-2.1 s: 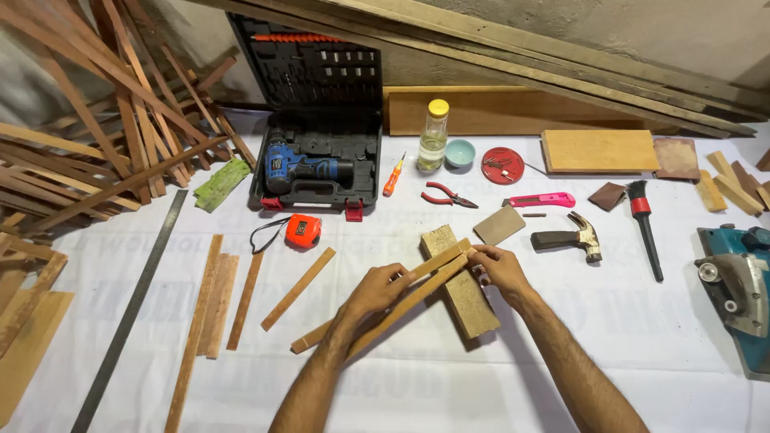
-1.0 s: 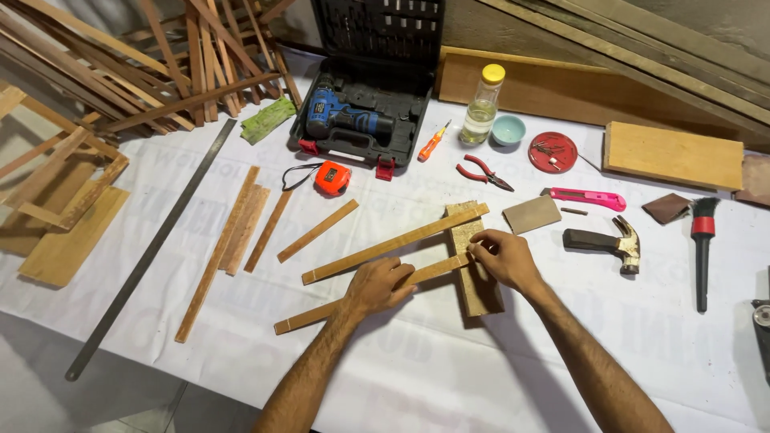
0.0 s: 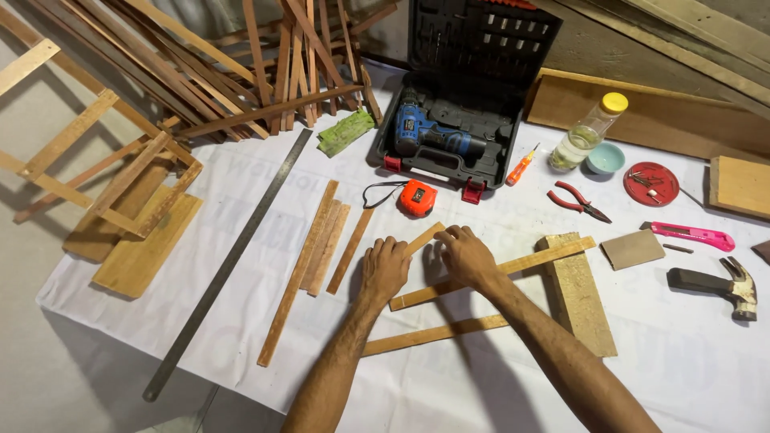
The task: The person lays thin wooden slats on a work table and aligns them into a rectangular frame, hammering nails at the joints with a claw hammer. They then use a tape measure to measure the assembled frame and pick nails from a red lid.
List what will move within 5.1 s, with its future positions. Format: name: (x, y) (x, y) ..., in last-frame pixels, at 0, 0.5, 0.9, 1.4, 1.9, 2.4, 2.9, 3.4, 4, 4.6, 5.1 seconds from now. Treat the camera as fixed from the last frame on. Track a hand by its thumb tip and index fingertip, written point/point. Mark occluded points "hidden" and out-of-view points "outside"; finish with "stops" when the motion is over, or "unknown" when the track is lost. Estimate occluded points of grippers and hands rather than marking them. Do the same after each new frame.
long thin wooden slat: (496, 272) (496, 272) (478, 290) (476, 282) (465, 282) (472, 283) (461, 283) (463, 286) (462, 282) (467, 281) (483, 283)
short thin wooden slat: (408, 250) (458, 242) (573, 300) (604, 307) (589, 304) (589, 308) (588, 309) (581, 311) stops
left hand: (410, 260)/(404, 249) (455, 252)/(450, 242) (564, 282)/(558, 270) (561, 271)/(558, 253) (579, 262)/(575, 245) (578, 263)/(577, 249) (581, 258)/(572, 253) (581, 258)/(570, 251) (579, 262)/(576, 253) (588, 264)/(578, 255) (601, 253)/(594, 236)
right hand: (444, 254)/(438, 234) (485, 228)/(500, 210) (586, 267)/(572, 271) (607, 277)/(603, 261) (590, 274)/(587, 256) (593, 275)/(586, 260) (588, 270)/(590, 259) (584, 269)/(587, 256) (585, 272)/(586, 257) (587, 273)/(591, 260) (616, 268)/(616, 256)

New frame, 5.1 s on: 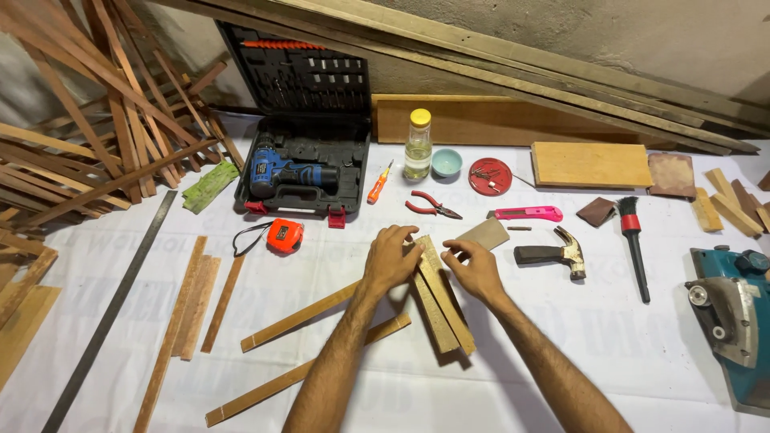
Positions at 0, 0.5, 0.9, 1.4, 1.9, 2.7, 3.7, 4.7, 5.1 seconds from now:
long thin wooden slat: (336, 298) (330, 299) (330, 299) (330, 299) (330, 299) (330, 299) (335, 301) (324, 303) (322, 305)
claw hammer with black handle: (552, 254) (552, 254) (552, 254) (552, 254) (552, 254) (547, 260) (440, 248) stops
small metal nail: hidden hidden hidden (473, 167) (505, 178) (538, 244) (419, 252) stops
left hand: (421, 246)/(416, 232) (465, 192)/(463, 186) (467, 175)/(463, 171) (469, 175)/(465, 171) (507, 181)/(501, 176) (549, 247)/(543, 244) (418, 254)/(413, 250) stops
right hand: (443, 255)/(446, 245) (488, 187)/(487, 182) (478, 176)/(469, 166) (475, 176)/(478, 173) (507, 179)/(504, 181) (557, 242)/(559, 252) (429, 255)/(459, 211) (425, 257)/(449, 214) (424, 260)/(447, 219)

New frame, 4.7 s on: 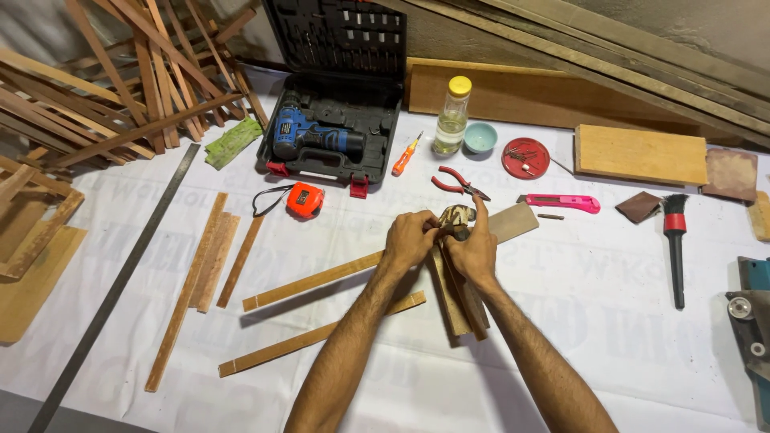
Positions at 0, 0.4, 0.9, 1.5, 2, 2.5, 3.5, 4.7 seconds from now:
long thin wooden slat: (340, 271) (338, 272) (340, 271) (339, 269) (342, 268) (338, 266) (339, 266) (341, 287)
claw hammer with black handle: (460, 229) (459, 228) (458, 229) (458, 227) (458, 226) (473, 221) (480, 232) (456, 234)
right hand: (448, 236)/(477, 194) (445, 238)/(474, 199) (445, 237)/(474, 200) (442, 236)/(473, 200) (449, 242)/(467, 201) (466, 231)/(480, 214) (461, 243)/(478, 251) (439, 239)/(443, 227)

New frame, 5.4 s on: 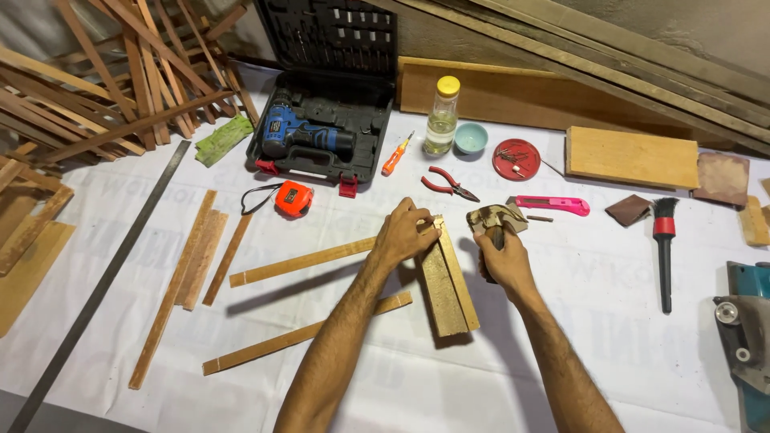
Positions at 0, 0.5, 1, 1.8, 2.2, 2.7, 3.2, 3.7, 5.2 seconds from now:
long thin wooden slat: (334, 253) (337, 253) (332, 256) (330, 244) (326, 240) (329, 224) stops
claw hammer with black handle: (494, 233) (464, 235) (466, 236) (467, 263) (458, 264) (459, 268) (474, 264) (479, 221) (467, 241)
right hand: (477, 236)/(483, 246) (454, 238)/(464, 227) (453, 242)/(461, 234) (436, 272)/(467, 264) (440, 271)/(462, 265) (439, 271)/(458, 271) (451, 263)/(467, 270) (452, 228)/(466, 220) (450, 241)/(456, 243)

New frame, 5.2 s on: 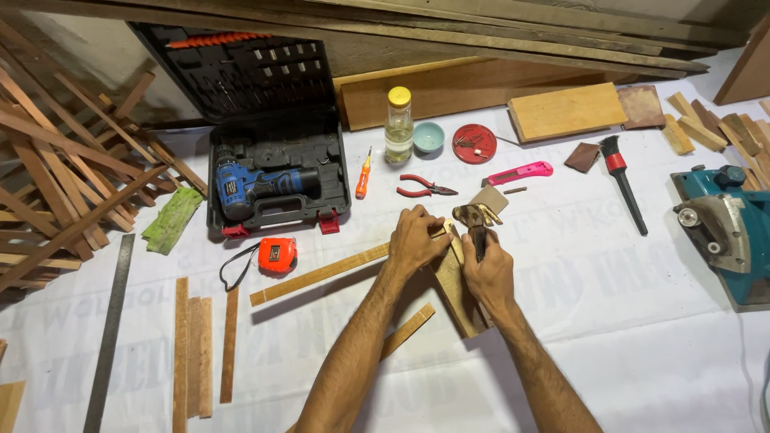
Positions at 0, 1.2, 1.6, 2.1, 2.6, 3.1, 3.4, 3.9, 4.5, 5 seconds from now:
long thin wooden slat: (349, 263) (354, 263) (368, 269) (366, 301) (355, 330) (342, 362) (342, 362) (342, 362) (320, 373) (341, 339)
long thin wooden slat: (387, 346) (387, 346) (387, 346) (387, 346) (387, 346) (387, 346) (364, 412) (329, 412) (356, 415) (399, 381)
short thin wooden slat: (469, 274) (471, 272) (469, 272) (458, 252) (409, 233) (399, 233) (405, 238) (405, 238) (414, 237) (425, 219)
claw hammer with black handle: (476, 232) (499, 233) (513, 241) (510, 239) (524, 241) stops
left hand: (452, 237)/(441, 223) (452, 237)/(441, 219) (443, 240)/(459, 219) (429, 232)/(436, 218) (366, 239)/(364, 230) (397, 290)/(386, 275) (414, 335)/(399, 328) (387, 347)/(377, 343) (415, 330)/(403, 320) (460, 295)/(449, 280)
right hand: (466, 238)/(469, 238) (498, 234)/(498, 241) (511, 249)/(525, 240) (509, 248)/(519, 228) (452, 252)/(451, 235) (440, 259)/(433, 242) (437, 314)/(428, 302) (417, 322)/(411, 309) (450, 278)/(453, 261) (467, 259)/(473, 242)

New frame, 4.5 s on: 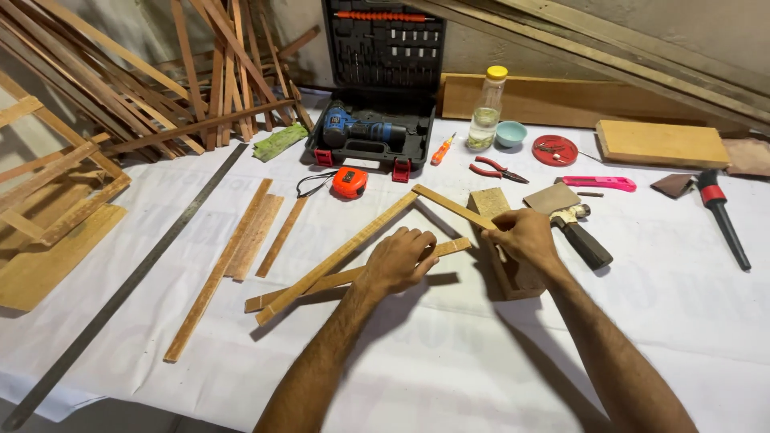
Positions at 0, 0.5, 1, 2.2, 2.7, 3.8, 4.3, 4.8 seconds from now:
long thin wooden slat: (338, 255) (366, 245) (363, 247) (369, 203) (364, 204) (360, 211) stops
long thin wooden slat: (357, 274) (404, 280) (411, 272) (393, 273) (391, 277) (378, 295) (429, 282) (429, 282)
short thin wooden slat: (461, 210) (476, 199) (469, 208) (472, 200) (470, 200) (476, 197) stops
left hand: (436, 261)/(428, 250) (491, 250)/(484, 236) (510, 235)/(498, 217) (504, 231)/(496, 226) (503, 237)/(496, 233) (519, 219)/(502, 213) (542, 154)/(535, 155) (542, 132)/(541, 131)
right hand: (485, 234)/(493, 223) (507, 224)/(518, 215) (515, 229)/(513, 223) (509, 236)/(508, 230) (508, 234)/(508, 228) (524, 212)/(524, 209) (554, 169)/(555, 169) (568, 138)/(567, 139)

